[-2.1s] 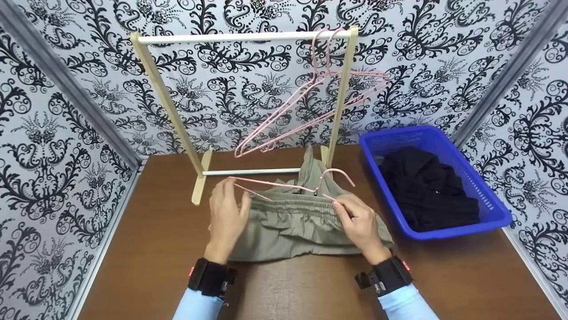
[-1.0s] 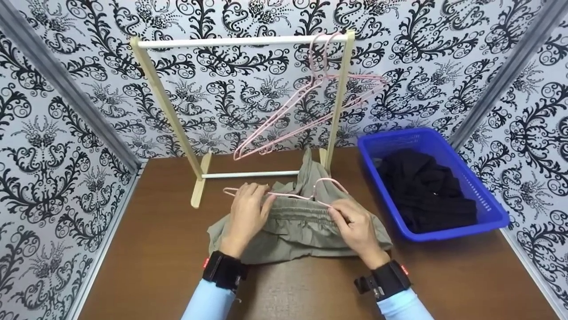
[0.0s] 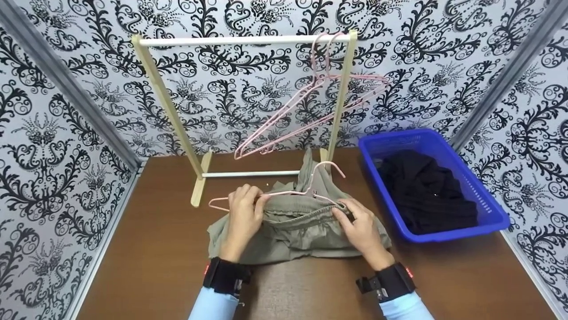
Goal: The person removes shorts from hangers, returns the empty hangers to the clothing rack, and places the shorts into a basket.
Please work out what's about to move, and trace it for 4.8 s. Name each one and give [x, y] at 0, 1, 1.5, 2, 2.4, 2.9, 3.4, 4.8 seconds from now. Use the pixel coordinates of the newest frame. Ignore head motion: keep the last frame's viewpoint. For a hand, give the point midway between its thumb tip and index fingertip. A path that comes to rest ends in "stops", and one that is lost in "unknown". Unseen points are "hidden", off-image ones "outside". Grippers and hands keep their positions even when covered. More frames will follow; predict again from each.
pink wire hanger: [302, 204] [295, 205] [290, 205] [284, 204] [280, 203] [275, 203] [269, 202] [258, 198]
left hand: [268, 201] [256, 199] [251, 200] [246, 200] [242, 201] [237, 200] [231, 201] [216, 199]
right hand: [337, 209] [339, 208] [340, 208] [341, 207] [344, 207] [346, 206] [348, 205] [356, 206]

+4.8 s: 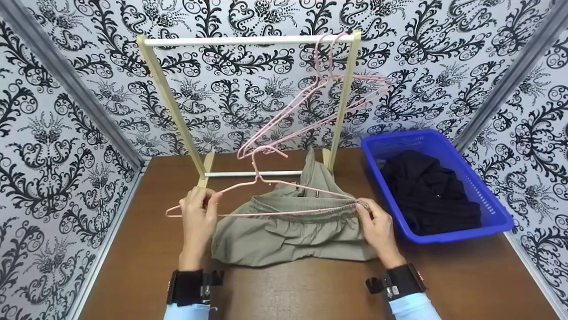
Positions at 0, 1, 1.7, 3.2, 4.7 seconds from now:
pink wire hanger: [261, 197] [252, 195] [240, 193] [222, 182] [216, 170]
left hand: [219, 199] [211, 203] [200, 204] [180, 191] [179, 178]
right hand: [359, 207] [357, 212] [352, 213] [344, 209] [343, 206]

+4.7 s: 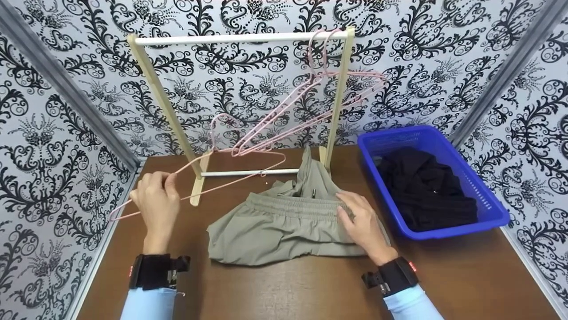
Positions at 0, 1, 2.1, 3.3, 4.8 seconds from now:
pink wire hanger: [211, 170] [219, 148] [227, 113] [233, 101] [242, 107]
left hand: [173, 179] [178, 154] [184, 118] [193, 107] [205, 119]
right hand: [340, 204] [335, 192] [332, 182] [330, 188] [326, 195]

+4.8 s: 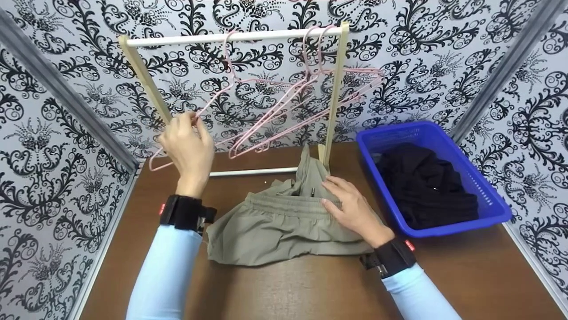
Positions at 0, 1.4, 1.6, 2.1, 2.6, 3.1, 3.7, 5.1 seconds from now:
left hand: [199, 119] [238, 174] [244, 181] [257, 198] [266, 209] [266, 218] [267, 225] [257, 225]
right hand: [324, 194] [322, 198] [318, 205] [311, 215] [309, 216] [306, 217] [296, 215] [304, 217]

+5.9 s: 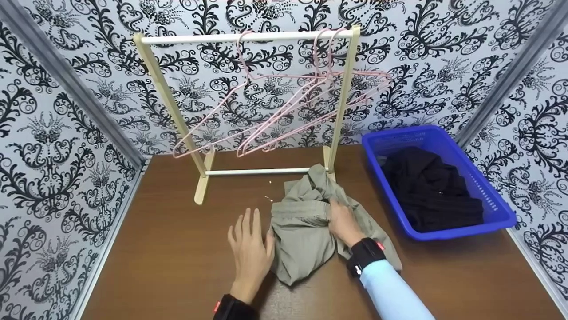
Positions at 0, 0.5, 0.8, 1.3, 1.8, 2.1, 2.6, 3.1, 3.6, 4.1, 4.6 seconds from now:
olive green shorts: [321, 224] [324, 227] [326, 229] [331, 230] [336, 226] [340, 222] [347, 212] [359, 195] [376, 174] [404, 157] [439, 153]
left hand: [265, 223] [264, 223] [269, 223] [284, 223] [290, 217] [292, 213] [298, 207] [305, 203] [309, 202] stops
right hand: [334, 213] [339, 221] [342, 218] [351, 213] [358, 206] [362, 199] [372, 187] [388, 175] [408, 157] [444, 149] [486, 153]

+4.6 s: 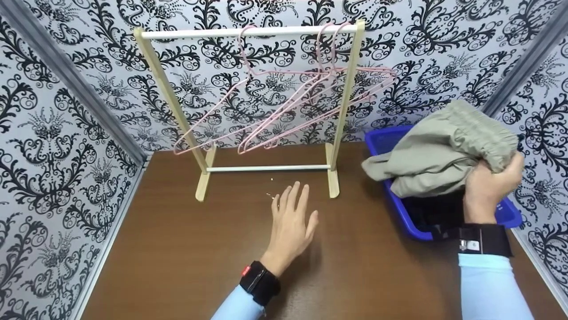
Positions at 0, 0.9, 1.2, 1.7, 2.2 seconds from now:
olive green shorts: [444, 151] [419, 165] [416, 161] [417, 165] [421, 169]
right hand: [492, 152] [443, 173] [415, 170] [410, 184] [419, 193]

